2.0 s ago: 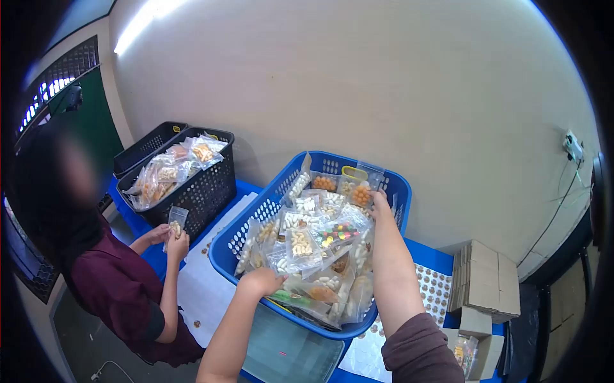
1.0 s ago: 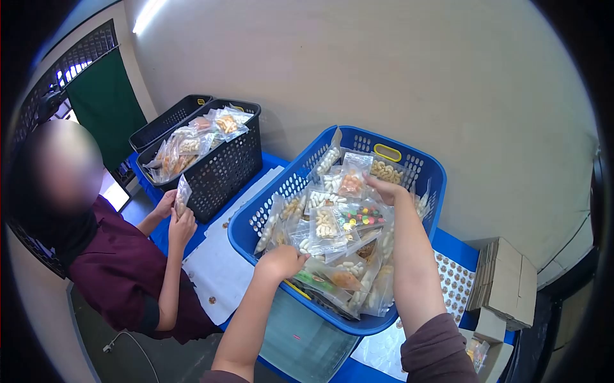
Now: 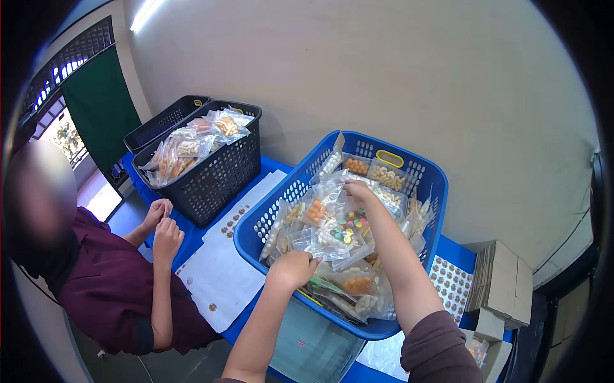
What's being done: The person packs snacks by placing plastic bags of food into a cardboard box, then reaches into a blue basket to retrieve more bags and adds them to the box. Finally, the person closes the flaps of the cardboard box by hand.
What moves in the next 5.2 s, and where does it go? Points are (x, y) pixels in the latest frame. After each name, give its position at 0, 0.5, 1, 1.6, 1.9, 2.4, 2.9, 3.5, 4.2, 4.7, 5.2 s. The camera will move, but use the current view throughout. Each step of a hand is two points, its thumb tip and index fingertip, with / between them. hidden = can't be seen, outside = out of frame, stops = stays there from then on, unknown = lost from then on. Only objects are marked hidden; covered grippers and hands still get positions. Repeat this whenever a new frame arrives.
clear bag of brown snacks: hidden (347, 160) (347, 170) (363, 162) (367, 208) (504, 329) (454, 381) outside (495, 381) (490, 379) outside
left hand: (319, 259)/(308, 264) (321, 260)/(309, 266) (300, 241)/(299, 245) (296, 235)/(295, 240) (302, 236)/(297, 227) (293, 267)/(282, 249) outside/(415, 364) outside/(473, 381) (496, 382)/(494, 375) outside/(482, 377) outside
right hand: (339, 187)/(336, 182) (355, 164)/(354, 157) (345, 192)/(350, 178) (370, 153)/(369, 152) (388, 204)/(386, 185) (522, 337)/(520, 325) outside/(456, 381) outside (499, 381)/(495, 377) outside/(491, 379) outside

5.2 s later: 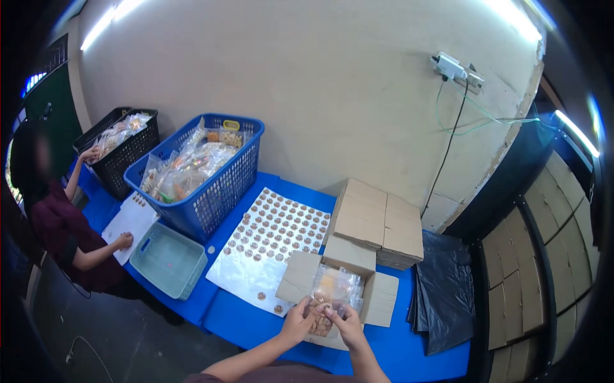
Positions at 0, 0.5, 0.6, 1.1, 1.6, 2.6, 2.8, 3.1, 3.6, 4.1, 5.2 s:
clear bag of brown snacks: (326, 308) (286, 314) (273, 310) (204, 311) (207, 295) (308, 329) (335, 308) (302, 309) (308, 321) (314, 325) (333, 329)
left hand: (319, 309)/(315, 302) (277, 315)/(274, 307) (263, 318)/(258, 308) (178, 307)/(184, 306) (184, 312)/(186, 291) (298, 320)/(308, 309) (302, 321)/(307, 299) (315, 322)/(306, 304) (309, 320)/(311, 314) (319, 327)/(317, 319) (333, 323)/(336, 317)
right hand: (330, 309)/(326, 304) (297, 310)/(288, 302) (271, 314)/(268, 305) (193, 313)/(193, 313) (187, 302)/(188, 288) (324, 322)/(313, 317) (352, 311)/(339, 304) (354, 308)/(341, 289) (325, 321)/(319, 314) (327, 319)/(325, 315) (339, 316)/(334, 316)

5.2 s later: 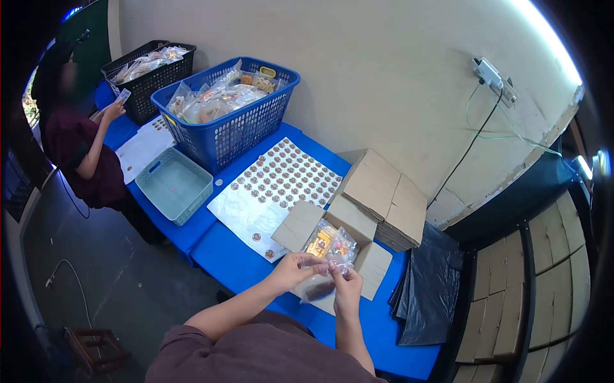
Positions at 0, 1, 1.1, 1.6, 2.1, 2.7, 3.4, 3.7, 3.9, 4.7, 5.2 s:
clear bag of brown snacks: (319, 283) (328, 286) (330, 289) (340, 269) (343, 259) (343, 259) (343, 259) hidden hidden hidden hidden
small cardboard box with flaps: (332, 247) (332, 247) (332, 247) (332, 247) (332, 247) (337, 254) (342, 255) (339, 249) (335, 255) (318, 295) (317, 294)
left hand: (325, 270)/(328, 265) (328, 279)/(344, 267) (333, 284)/(351, 268) (336, 281)/(337, 274) (276, 242)/(274, 232) (294, 266)/(304, 248) (302, 267)/(313, 253) (316, 255)/(310, 226) (307, 261)/(308, 235) (326, 297)/(343, 274) (341, 294)/(356, 283)
right hand: (332, 265)/(326, 265) (345, 275)/(349, 261) (350, 274)/(345, 263) (346, 279)/(343, 271) (363, 267)/(371, 264) (344, 275)/(344, 271) (374, 281)/(373, 281) (377, 273)/(374, 262) (352, 268)/(354, 257) (329, 311)/(327, 308) (371, 311)/(379, 307)

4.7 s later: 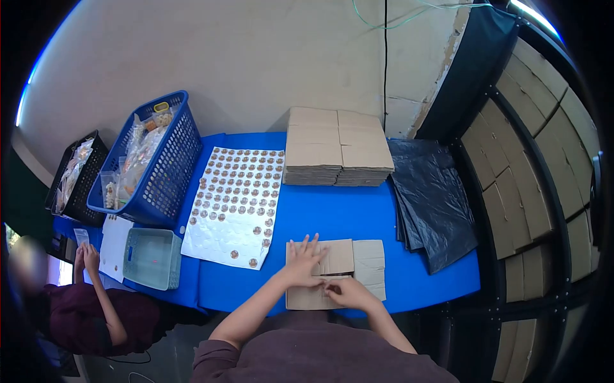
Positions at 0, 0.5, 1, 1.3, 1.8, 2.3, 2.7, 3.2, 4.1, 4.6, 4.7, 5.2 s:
left hand: (324, 277)/(327, 247) (337, 265)/(345, 247) (326, 238)/(327, 232) (328, 243)/(332, 232) (329, 260)/(333, 246) (335, 283)/(344, 269) (225, 264)/(208, 255) (226, 231)/(219, 218) (222, 225)/(214, 217) (222, 224)/(217, 215) (226, 223)/(221, 214) (221, 223)/(216, 216)
right hand: (330, 292)/(328, 290) (376, 267)/(384, 256) (348, 282)/(339, 260) (321, 278)/(329, 256) (332, 257)/(330, 245) (336, 234)/(338, 235) (312, 240)/(321, 248) (308, 243)/(313, 244) (299, 235)/(305, 238) stops

